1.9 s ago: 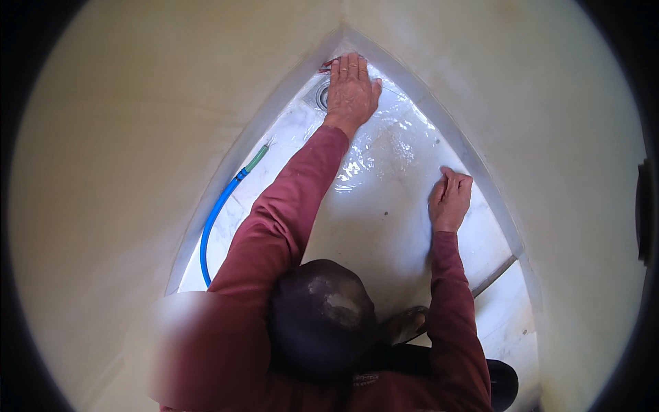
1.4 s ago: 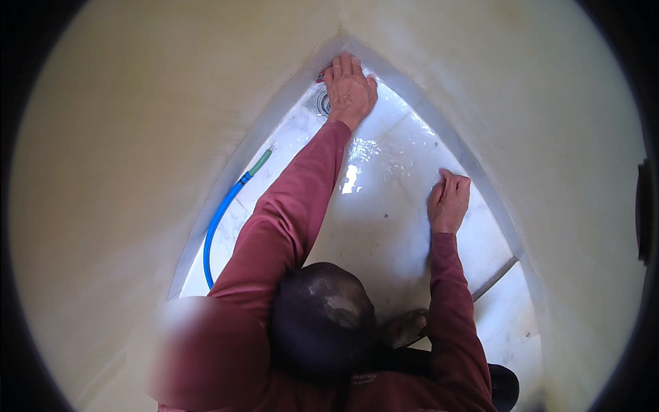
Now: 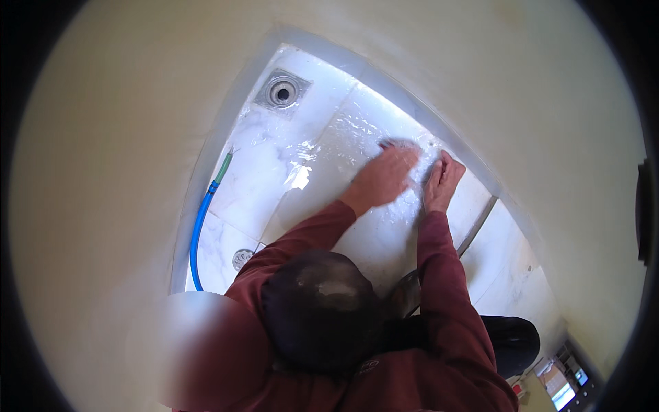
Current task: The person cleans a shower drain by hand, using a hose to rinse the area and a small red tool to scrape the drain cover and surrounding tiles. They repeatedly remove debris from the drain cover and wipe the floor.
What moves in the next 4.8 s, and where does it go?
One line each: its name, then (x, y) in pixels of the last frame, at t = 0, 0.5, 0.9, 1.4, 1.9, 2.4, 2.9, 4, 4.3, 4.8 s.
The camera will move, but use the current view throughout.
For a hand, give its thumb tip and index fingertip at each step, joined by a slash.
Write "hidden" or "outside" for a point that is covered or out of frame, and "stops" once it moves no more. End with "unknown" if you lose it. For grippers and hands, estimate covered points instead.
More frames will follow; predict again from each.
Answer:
red folded sandpaper piece: (393, 145) (443, 169) (322, 165) (308, 174) (313, 115) (321, 121) (320, 108) (280, 53) (285, 50) (307, 59)
left hand: (411, 185)/(418, 157) (442, 208)/(455, 189) (347, 200)/(347, 171) (337, 210)/(335, 177) (344, 150)/(338, 117) (354, 156)/(348, 127) (352, 144)/(348, 113) (296, 62)/(286, 50) (293, 58)/(292, 51) (312, 67)/(312, 60)
right hand: (439, 161)/(443, 151) (462, 213)/(472, 205) (452, 213)/(466, 204) stops

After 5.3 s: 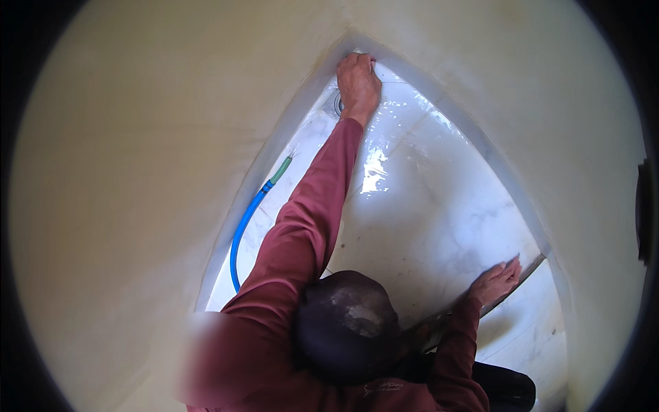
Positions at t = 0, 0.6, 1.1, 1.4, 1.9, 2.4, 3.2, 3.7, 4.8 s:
red folded sandpaper piece: (360, 58) (352, 67) (361, 67) (346, 66) (379, 64) (369, 58) (374, 59) (377, 44) (370, 47)
left hand: (371, 64)/(372, 60) (391, 87)/(371, 65) (398, 93)/(380, 68) (388, 82)/(372, 61) (380, 74)/(373, 66) (390, 59)/(364, 44) (400, 71)/(370, 50) (387, 59)/(363, 42) (389, 50)/(364, 42)

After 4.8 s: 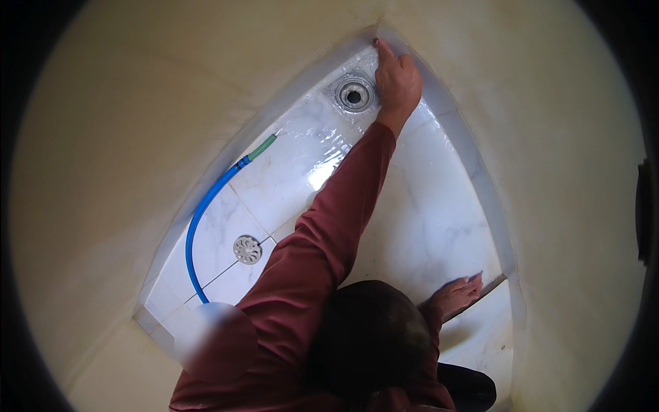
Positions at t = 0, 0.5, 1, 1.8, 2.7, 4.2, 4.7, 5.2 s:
red folded sandpaper piece: (383, 47) (384, 61) (402, 65) (417, 97) (385, 170) (314, 217) (318, 206) (334, 204)
left hand: (403, 56)/(378, 41) (401, 66)/(380, 58) (414, 74)/(393, 55) (410, 83)/(379, 57) (377, 182)/(375, 176) (301, 198)/(311, 186) (304, 201)/(310, 195) (316, 208)/(312, 199)
right hand: (468, 277)/(480, 274) (465, 277)/(478, 272) (468, 281)/(481, 278) (466, 279)/(480, 274) (466, 273)/(479, 264) (323, 214)/(319, 197) (325, 213)/(324, 206) (332, 200)/(338, 193)

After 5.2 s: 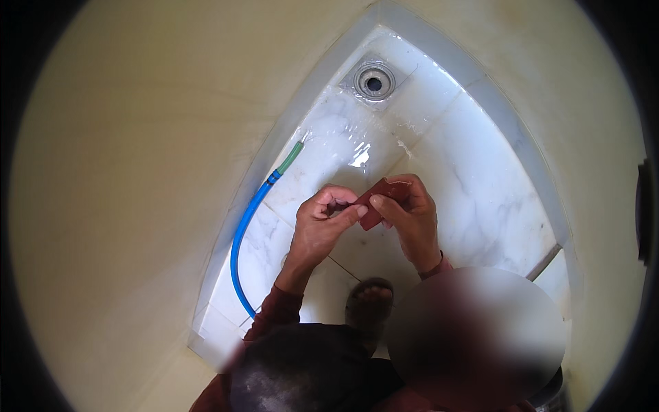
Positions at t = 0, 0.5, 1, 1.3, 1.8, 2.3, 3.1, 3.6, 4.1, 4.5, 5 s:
red folded sandpaper piece: (379, 201) (349, 178) (315, 72) (361, 38) (366, 37) (376, 28) (361, 37) (322, 126) (333, 97) (328, 132) (365, 101)
left hand: (361, 209)/(355, 199) (331, 180)/(334, 176) (319, 212)/(307, 192) (329, 206)/(322, 185) (322, 204)/(321, 185) (326, 204)/(325, 183) (323, 192)/(322, 171) (322, 189)/(310, 160) (328, 187)/(309, 154) stops
right hand: (376, 197)/(381, 188) (353, 169)/(346, 165) (306, 85)/(323, 64) (344, 48)/(358, 34) (346, 52)/(360, 33) (354, 48)/(363, 33) (349, 50)/(356, 39) (318, 135)/(311, 114) (329, 118)/(325, 102) (335, 142)/(322, 125) (375, 118)/(358, 102)

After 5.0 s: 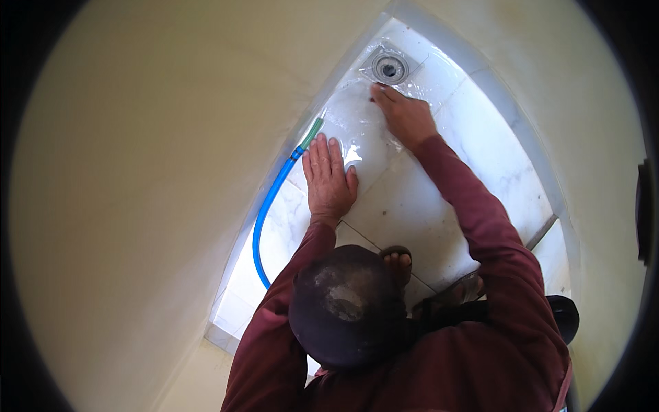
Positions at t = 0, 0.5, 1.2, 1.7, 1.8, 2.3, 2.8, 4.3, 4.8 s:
red folded sandpaper piece: (382, 91) (380, 103) (392, 67) (395, 60) (388, 67) (387, 76) (393, 69) (374, 57) (382, 59)
right hand: (391, 107)/(375, 92) (386, 116)/(376, 102) (398, 73)/(396, 70) (393, 61)/(396, 64) (390, 68)/(392, 71) (392, 79)/(384, 78) (400, 76)/(399, 74) (375, 60)/(377, 61) (384, 58)/(386, 56)

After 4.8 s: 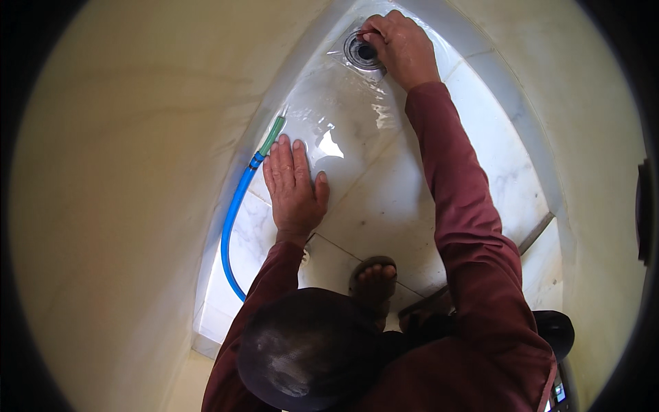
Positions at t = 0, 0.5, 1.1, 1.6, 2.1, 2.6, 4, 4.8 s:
red folded sandpaper piece: (364, 34) (375, 29) (367, 34) (378, 54) (382, 65) (359, 83) (413, 79) (411, 32)
right hand: (366, 33)/(369, 30) (376, 31)/(389, 30) (374, 44)/(373, 39) (380, 62)/(380, 55) (383, 61)/(372, 52) (375, 85)/(369, 78) (392, 106)/(399, 80) (380, 61)/(401, 39)

